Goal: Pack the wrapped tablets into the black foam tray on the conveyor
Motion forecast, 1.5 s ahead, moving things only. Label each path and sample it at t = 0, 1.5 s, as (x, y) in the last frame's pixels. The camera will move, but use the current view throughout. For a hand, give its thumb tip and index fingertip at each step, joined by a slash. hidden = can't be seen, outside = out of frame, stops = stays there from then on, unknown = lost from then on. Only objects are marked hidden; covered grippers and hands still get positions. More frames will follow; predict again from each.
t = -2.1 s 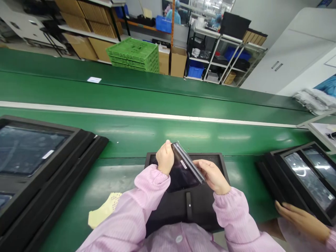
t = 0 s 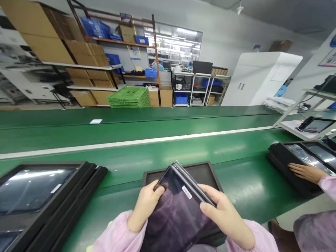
plastic-wrapped gray tablet: (173, 213) (174, 228)
plastic-wrapped gray tablet: (190, 189) (184, 225)
left hand: (163, 183)/(163, 190) (165, 196)/(181, 196)
right hand: (199, 204)/(190, 188) (183, 233)/(177, 196)

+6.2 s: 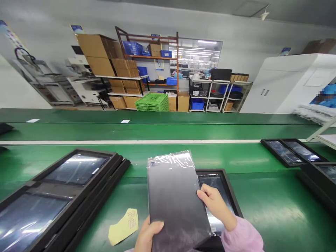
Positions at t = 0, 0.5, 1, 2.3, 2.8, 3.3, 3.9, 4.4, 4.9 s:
plastic-wrapped gray tablet: (176, 203) (183, 199) (191, 195) (171, 205) (216, 193) (262, 181) stops
plastic-wrapped gray tablet: (216, 196) (216, 196) (216, 196) (214, 206) (247, 213) (287, 222) (292, 230) stops
black foam tray: (210, 206) (210, 206) (210, 206) (193, 205) (233, 202) (273, 199) stops
clear plastic film: hidden hidden hidden hidden (181, 205) (181, 205) (177, 200) (169, 240) (175, 208)

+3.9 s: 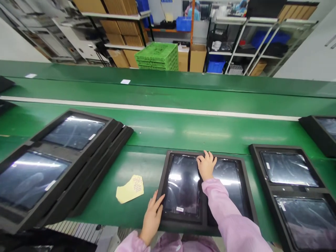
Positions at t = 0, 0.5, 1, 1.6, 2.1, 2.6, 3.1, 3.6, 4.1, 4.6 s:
clear plastic film: (183, 185) (171, 219) (180, 186) (182, 183) (183, 186) stops
clear plastic film: (230, 183) (230, 183) (230, 183) (230, 183) (230, 183) (230, 183) (230, 183) (230, 196) (233, 234) (225, 196)
left hand: (159, 205)/(164, 197) (161, 199)/(160, 204) (170, 173)/(168, 159) (169, 173)/(167, 159) (208, 214)/(215, 207) (213, 219)/(214, 212) (214, 211)/(217, 209) (210, 208)/(214, 205) (211, 205)/(211, 205) (201, 195)/(209, 186)
right hand: (199, 158)/(198, 159) (191, 228)/(187, 226) (195, 203)/(189, 200) (199, 192)/(194, 188) (231, 165)/(231, 162) (231, 168)/(231, 165) (234, 167)/(233, 168) (234, 166)/(233, 167) (254, 231)/(250, 234) (241, 213)/(234, 210)

